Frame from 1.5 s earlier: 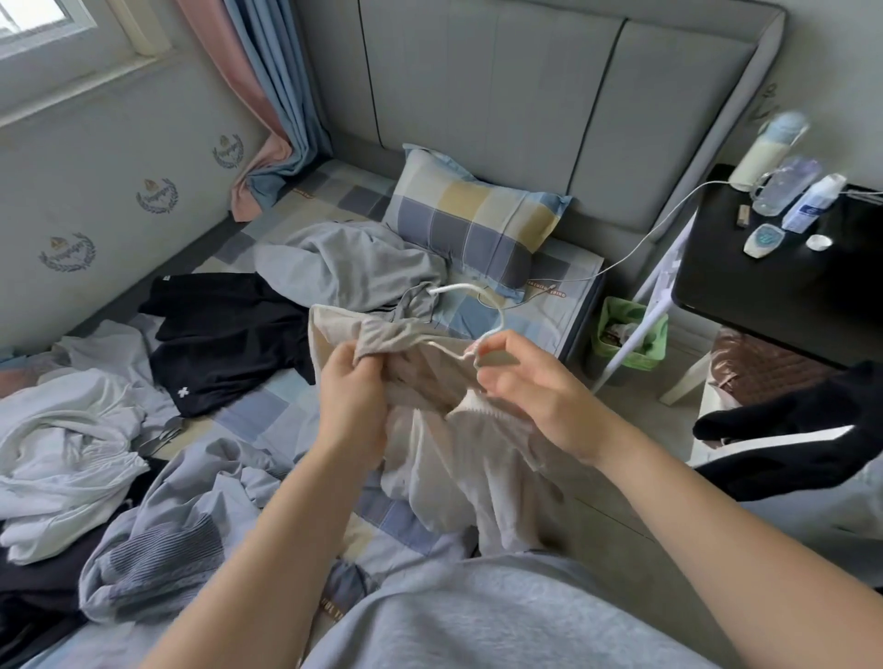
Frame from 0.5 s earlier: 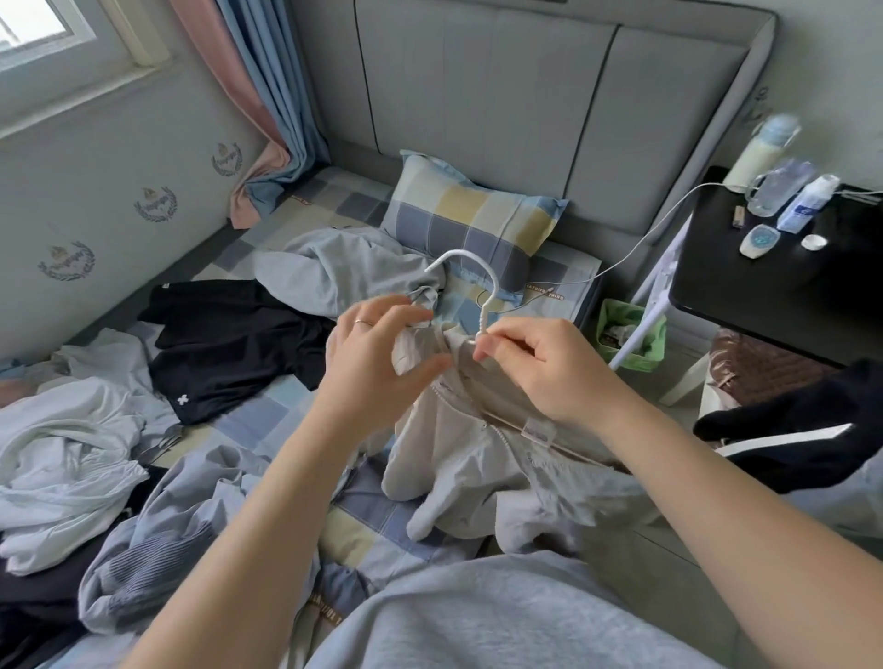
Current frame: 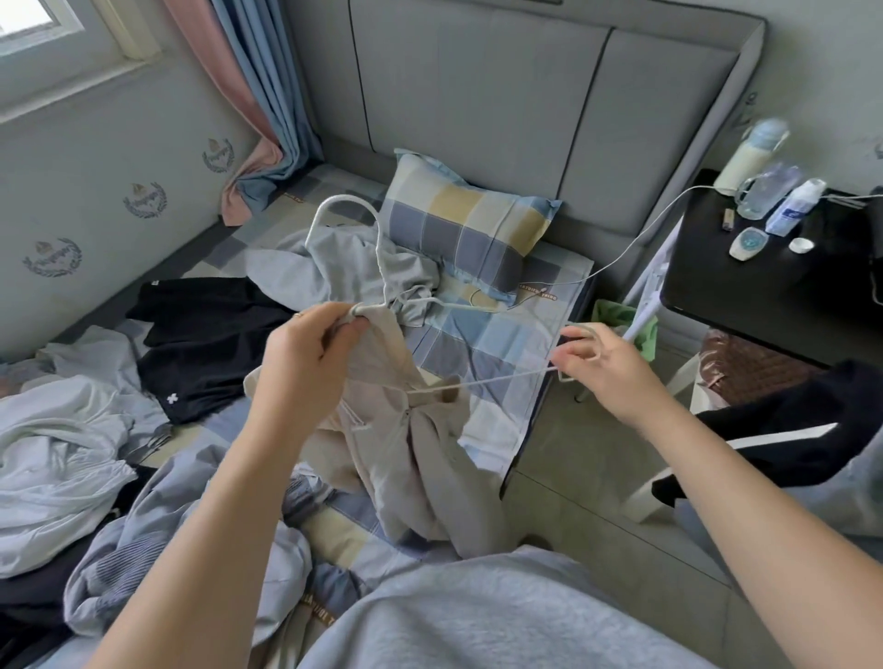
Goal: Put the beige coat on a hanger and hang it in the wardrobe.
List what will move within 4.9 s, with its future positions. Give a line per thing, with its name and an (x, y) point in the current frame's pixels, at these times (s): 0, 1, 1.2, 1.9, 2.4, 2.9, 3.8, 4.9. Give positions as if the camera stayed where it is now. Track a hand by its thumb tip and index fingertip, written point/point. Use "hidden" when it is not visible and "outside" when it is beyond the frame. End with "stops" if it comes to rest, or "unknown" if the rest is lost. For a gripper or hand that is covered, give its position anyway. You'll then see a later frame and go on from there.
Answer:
beige zip-up coat: (393, 441) (394, 465) (395, 461) (380, 469) (412, 468) (435, 415) (458, 419) (479, 416)
white wire hanger: (386, 310) (366, 324) (358, 322) (328, 324) (395, 385) (442, 297) (506, 312) (478, 295)
left hand: (354, 321)/(358, 332) (351, 335)/(369, 325) (339, 334)/(360, 325) (304, 336)/(323, 329) (372, 387)/(388, 399) (400, 318)/(411, 303) (320, 267)/(327, 276) (396, 249)/(407, 250)
right hand: (551, 360)/(556, 341) (546, 402)/(537, 391) (559, 387)/(524, 372) (532, 403)/(559, 418) (553, 329)/(539, 342) (482, 327)/(465, 333) (475, 305)/(473, 339) (470, 295)/(497, 310)

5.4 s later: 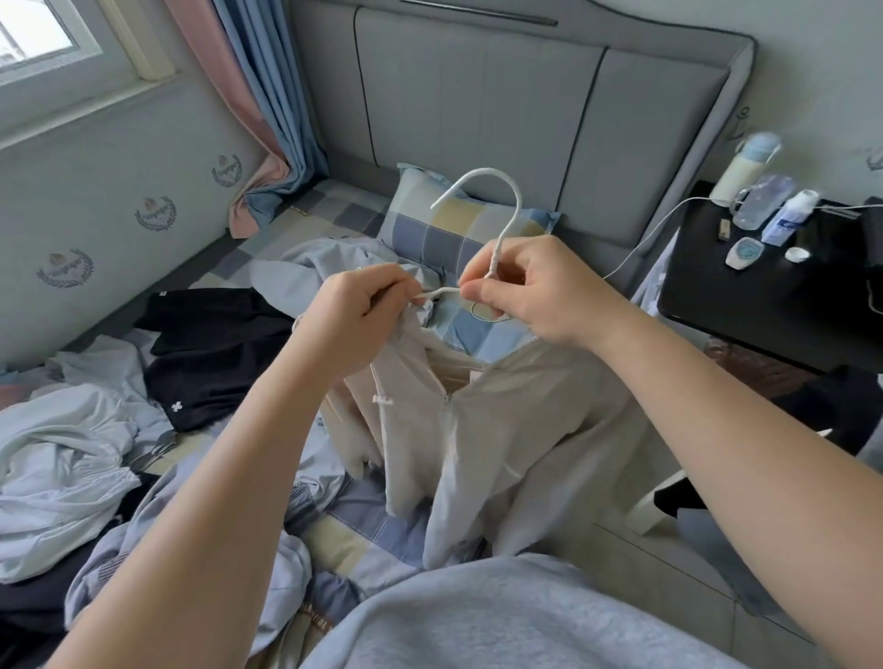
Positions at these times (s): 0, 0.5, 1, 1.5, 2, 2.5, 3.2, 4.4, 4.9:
beige zip-up coat: (469, 428) (436, 401) (434, 397) (440, 392) (470, 429) (667, 508) outside outside outside
white wire hanger: (483, 290) (400, 247) (385, 263) (367, 251) (474, 289) (729, 376) outside outside outside
left hand: (408, 285)/(417, 307) (339, 263)/(356, 257) (359, 272)/(378, 269) (340, 260)/(364, 262) (443, 287)/(462, 284) (603, 356)/(601, 374) outside outside outside
right hand: (460, 287)/(464, 294) (568, 304)/(562, 309) (562, 292)/(548, 289) (615, 268)/(601, 272) (614, 364)/(593, 357) outside outside outside outside

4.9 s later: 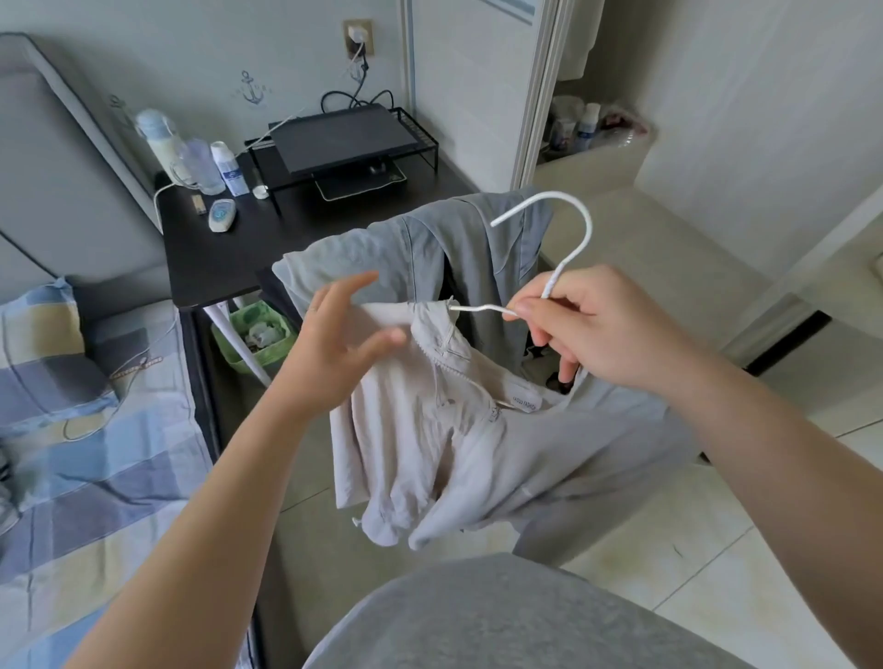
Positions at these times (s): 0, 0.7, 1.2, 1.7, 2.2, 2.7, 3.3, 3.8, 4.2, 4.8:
beige zip-up coat: (483, 441) (468, 435) (487, 464) (447, 444) (452, 434) (478, 434) (501, 458) (547, 459) (571, 407) (578, 271)
white wire hanger: (535, 310) (541, 333) (489, 337) (435, 298) (452, 323) (481, 292) (514, 344) (556, 303) (603, 277) (670, 155)
left hand: (400, 327)/(385, 277) (321, 277)/(337, 276) (390, 334)/(382, 353) (338, 317)/(349, 323) (355, 338)/(347, 362) (366, 289)/(374, 298) (378, 235)/(391, 263) (462, 285)/(469, 281) (482, 266)/(478, 287) (598, 135)/(603, 133)
right hand: (523, 299)/(510, 326) (528, 324)/(506, 332) (542, 373)/(532, 333) (601, 358)/(591, 356) (615, 304)/(604, 313) (603, 347)/(612, 375) (596, 401)/(600, 430) (645, 387)/(647, 415) (686, 363)/(686, 382) (716, 235)/(703, 237)

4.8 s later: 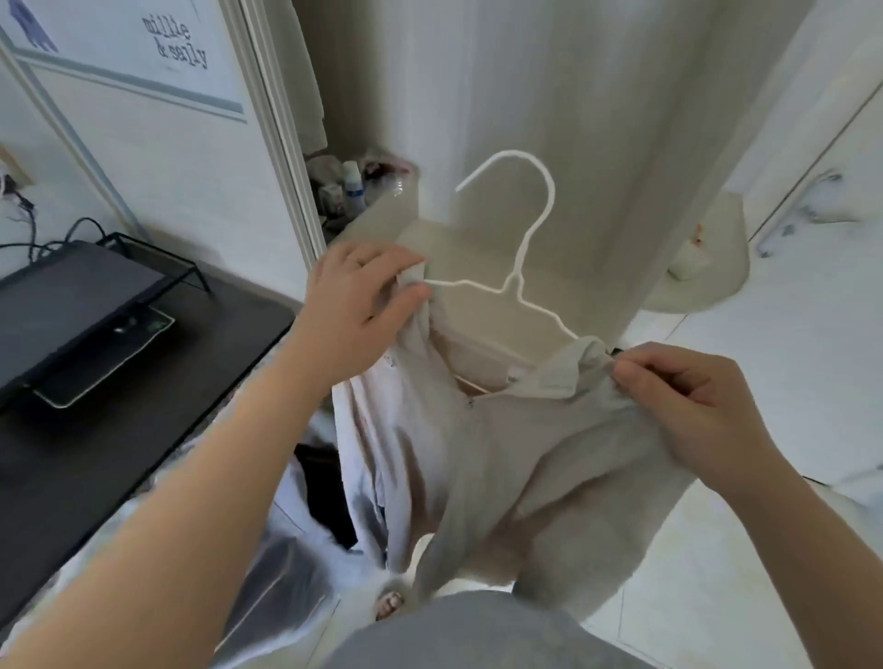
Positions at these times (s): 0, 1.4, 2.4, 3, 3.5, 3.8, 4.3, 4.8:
beige zip-up coat: (490, 462) outside outside outside outside outside outside outside
white wire hanger: (513, 288) outside outside outside outside outside outside outside
left hand: (420, 282)/(419, 267) outside outside outside outside outside outside outside
right hand: (607, 366)/(604, 383) outside outside outside outside outside outside outside

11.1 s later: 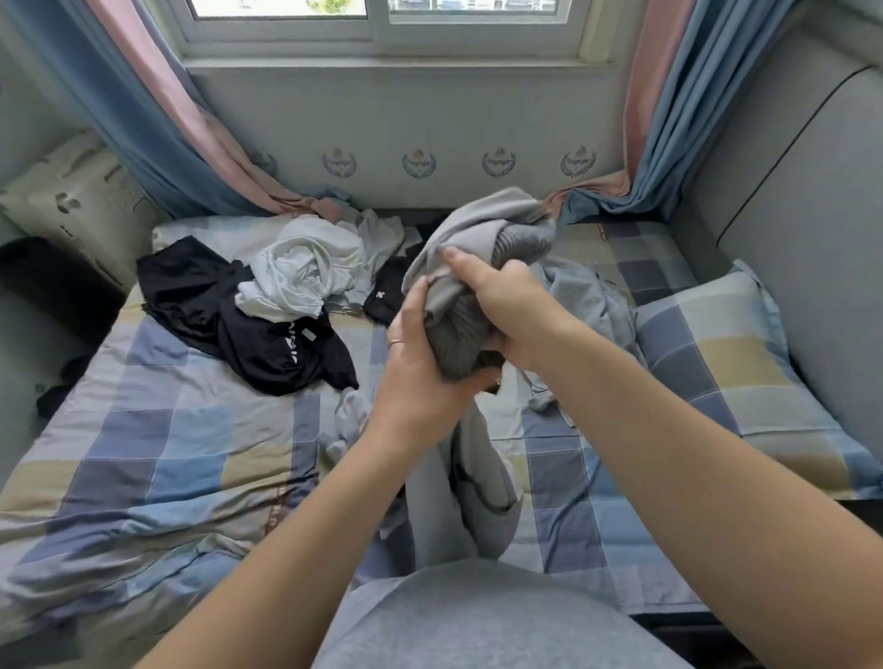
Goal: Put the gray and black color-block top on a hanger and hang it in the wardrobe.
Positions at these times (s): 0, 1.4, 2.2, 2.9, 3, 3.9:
gray and black color-block top: (462, 386) (462, 426) (450, 445) (465, 410) (465, 386) (438, 458)
left hand: (500, 368)/(439, 283) (442, 337)/(451, 337) (416, 308)/(423, 343) (464, 346)/(463, 331) (433, 341)/(440, 343) (452, 315)/(450, 340)
right hand: (441, 251)/(447, 277) (485, 333)/(482, 308) (485, 358)/(475, 356) (471, 224)/(517, 253) (491, 184)/(536, 221) (437, 363)/(448, 371)

